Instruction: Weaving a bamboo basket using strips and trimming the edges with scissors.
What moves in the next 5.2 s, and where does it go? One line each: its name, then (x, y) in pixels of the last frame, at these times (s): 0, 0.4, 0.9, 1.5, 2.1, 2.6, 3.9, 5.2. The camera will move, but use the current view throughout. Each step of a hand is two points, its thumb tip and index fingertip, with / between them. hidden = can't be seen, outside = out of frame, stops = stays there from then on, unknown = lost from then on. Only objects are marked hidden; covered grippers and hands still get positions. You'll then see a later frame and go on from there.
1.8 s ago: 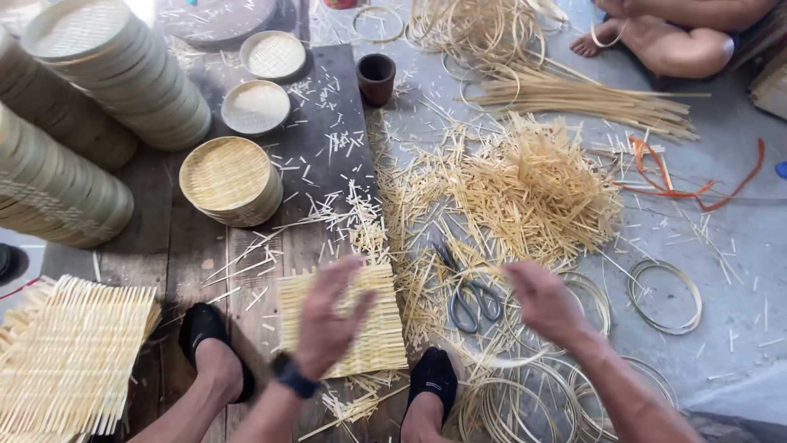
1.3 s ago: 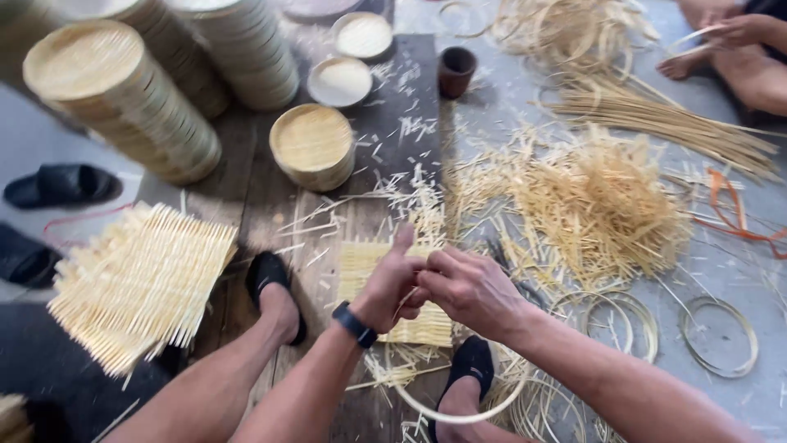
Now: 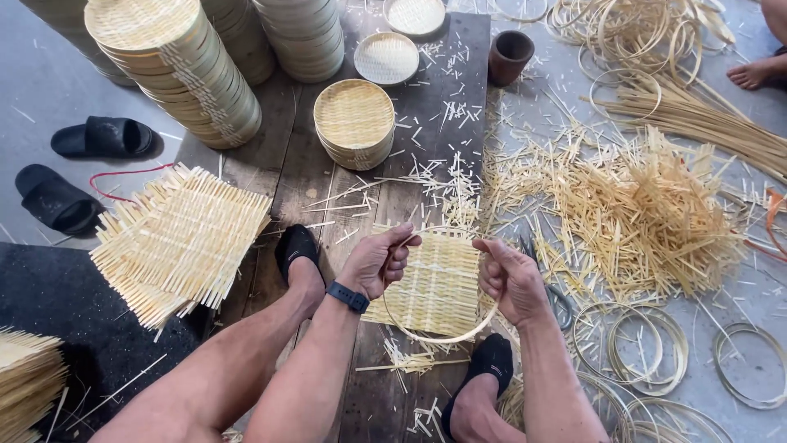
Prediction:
thin bamboo hoop: (440, 285) (439, 286) (420, 283) (418, 282) (421, 283) (418, 289) (424, 285) (418, 294)
left hand: (404, 225)/(414, 243) (395, 225)/(386, 243) (379, 264)/(376, 263) (377, 274)/(372, 269) (381, 277)/(376, 274) (383, 274)/(377, 269) (422, 248)/(421, 249) (425, 247)/(412, 256)
right hand: (498, 244)/(478, 248) (491, 244)/(492, 275) (460, 283)/(466, 279) (460, 283)/(465, 281) (460, 281)/(465, 279) (456, 286)/(462, 275) (426, 277)/(423, 258) (448, 249)/(445, 266)

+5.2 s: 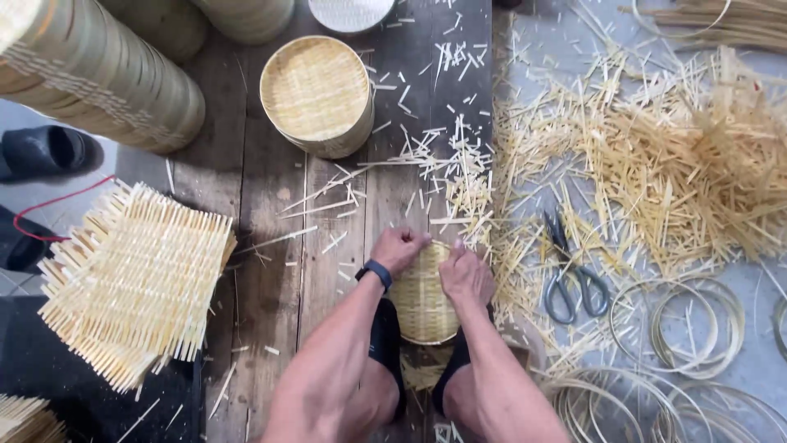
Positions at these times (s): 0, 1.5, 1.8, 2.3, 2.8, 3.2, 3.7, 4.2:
woven bamboo mat (basket body): (425, 290) (437, 273) (434, 280) (443, 280) (446, 295) (448, 289) (449, 288) (458, 283)
thin bamboo hoop: (425, 292) (438, 274) (434, 280) (443, 280) (447, 295) (449, 290) (451, 289) (459, 284)
round dark wooden mold: hidden (437, 277) (430, 276) (443, 276) (447, 290) (453, 286) (453, 289) (464, 281)
large metal scissors: (571, 273) (571, 273) (571, 273) (554, 275) (520, 292) (533, 279) (523, 279) (520, 269)
left hand: (428, 235)/(415, 244) (409, 302)/(424, 270) (408, 310)/(407, 278) (463, 301)/(444, 245) (474, 307)/(443, 254) (465, 310)/(462, 254) (461, 323)/(481, 274) (479, 311)/(447, 252)
right hand: (456, 238)/(455, 255) (664, 295)/(677, 291) (572, 292)/(587, 278) (549, 314)/(556, 302) (518, 302)/(539, 284) (533, 286)/(547, 277) (530, 287)/(543, 272) (524, 280)/(544, 271)

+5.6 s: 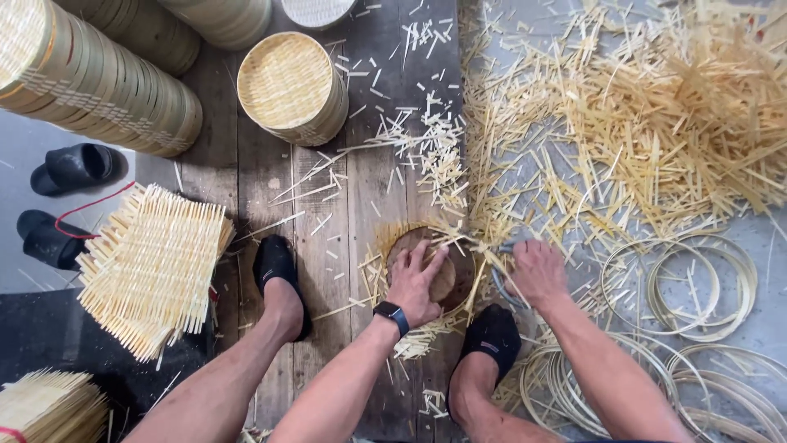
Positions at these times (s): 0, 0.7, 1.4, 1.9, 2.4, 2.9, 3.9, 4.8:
woven bamboo mat (basket body): (430, 266) (432, 269) (431, 281) (431, 277) (430, 279) (430, 291) (439, 300) (432, 289)
thin bamboo hoop: (430, 268) (431, 271) (431, 283) (431, 278) (430, 281) (430, 293) (439, 300) (432, 289)
round dark wooden mold: (432, 269) (434, 271) (432, 285) (431, 278) (430, 281) (432, 294) (437, 304) (432, 289)
large metal scissors: (497, 256) (518, 270) (490, 259) (482, 253) (485, 252) (476, 258) (547, 251) (547, 251)
left hand: (433, 307)/(446, 250) (448, 308)/(448, 254) (430, 320)/(458, 275) (438, 312)/(432, 251) (423, 317)/(444, 262) (410, 328)/(452, 282) (442, 271)/(434, 252) (395, 281)/(390, 279)
right hand: (516, 273)/(524, 255) (526, 274)/(531, 275) (509, 270)/(524, 259) (505, 267)/(520, 256) (500, 262)/(519, 252) (501, 268)/(513, 249) (462, 276)/(467, 271) (503, 262)/(513, 255)

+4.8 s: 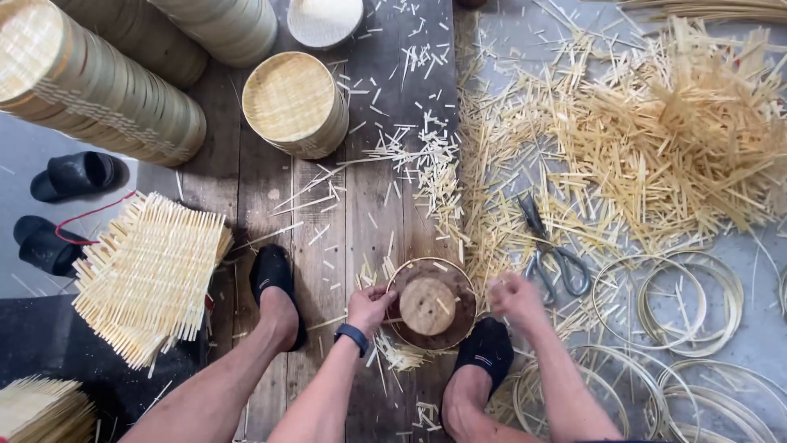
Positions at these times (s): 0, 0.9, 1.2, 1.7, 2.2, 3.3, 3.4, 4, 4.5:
woven bamboo mat (basket body): (430, 303) (423, 289) (424, 304) (416, 282) (432, 267) (425, 276) (416, 281) (377, 276) (413, 297)
thin bamboo hoop: (430, 303) (423, 289) (424, 304) (416, 282) (432, 267) (425, 279) (419, 285) (377, 276) (413, 297)
round dark wooden mold: (430, 303) (420, 288) (421, 302) (416, 280) (435, 283) (431, 293) (431, 296) (431, 302) hidden
left hand: (395, 294)/(389, 291) (408, 317)/(411, 313) (406, 325)/(409, 321) (393, 292)/(391, 285) (409, 267)/(414, 258) (407, 257)/(413, 257) (394, 254)/(402, 256) (327, 238)/(342, 248) (373, 271)/(370, 268)
right hand: (501, 278)/(511, 271) (460, 309)/(461, 311) (466, 316)/(468, 315) (465, 283)/(478, 275) (426, 297)/(461, 267) (422, 308)/(458, 273) (434, 309)/(461, 274) (487, 301)/(472, 307) (453, 315)/(460, 299)

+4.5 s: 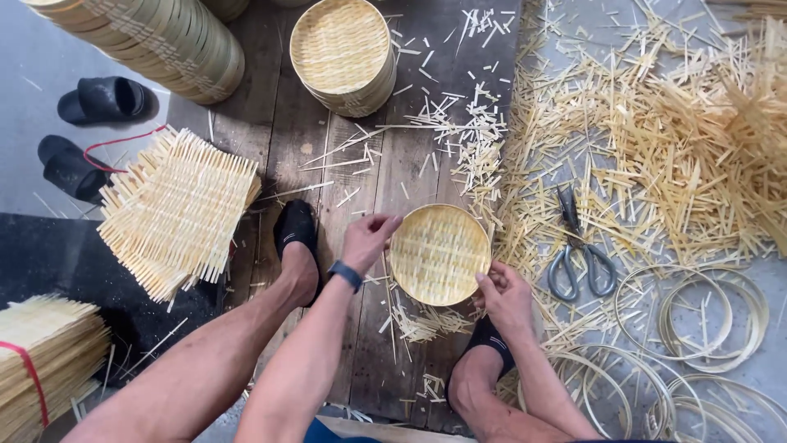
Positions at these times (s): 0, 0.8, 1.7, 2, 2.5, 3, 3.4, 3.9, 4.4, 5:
woven bamboo mat (basket body): (439, 255) (443, 241) (346, 39) (341, 33) (352, 25) stops
thin bamboo hoop: (439, 255) (443, 241) (346, 39) (341, 33) (352, 25) stops
square woven bamboo mat: (187, 207) (187, 207) (187, 207) (187, 207) (187, 207) (186, 189) (328, 173) (451, 241) (437, 228) (442, 231)
left hand: (400, 225)/(396, 224) (458, 286)/(457, 255) (348, 101)/(361, 90) (342, 88)/(354, 85) (323, 122)/(304, 77) (222, 201)/(211, 190) (351, 222)/(358, 202) (408, 248)/(398, 243) (390, 235)/(377, 234) (412, 276)/(417, 278)
right hand: (477, 276)/(484, 263) (482, 275)/(482, 279) (496, 302)/(500, 292) (498, 303)/(499, 295) (497, 301)/(495, 293) (493, 299)/(493, 292) (502, 257)/(489, 256) (490, 256)/(494, 245) (473, 240)/(476, 234) (470, 239)/(475, 235)

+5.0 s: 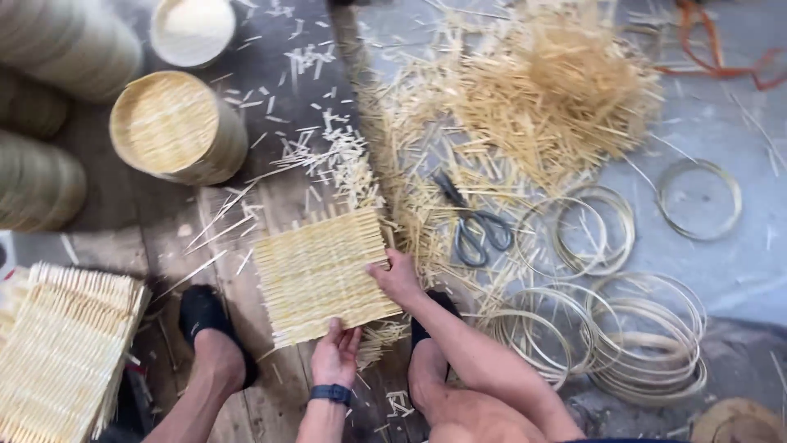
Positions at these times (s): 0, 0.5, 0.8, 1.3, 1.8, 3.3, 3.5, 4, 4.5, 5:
thin bamboo hoop: (594, 230) (594, 230) (583, 230) (516, 338) (531, 399) (277, 305) (302, 300) (332, 277) (327, 283) (328, 275)
left hand: (332, 322)/(338, 321) (343, 320)/(351, 327) (395, 335)/(394, 346) (445, 282)/(433, 267) (459, 279)/(469, 283) (236, 246)/(247, 270) (249, 259)/(259, 265) (298, 274)/(281, 267) (302, 286)/(280, 282) (299, 284)/(282, 279)
right hand: (367, 267)/(372, 260) (591, 275)/(621, 278) (588, 240)/(600, 235) (572, 252)/(558, 237) (531, 278)/(528, 264) (380, 232)/(380, 252) (379, 261)/(383, 253) (388, 264)/(407, 249) (379, 258)/(388, 247) (378, 250)/(390, 241)

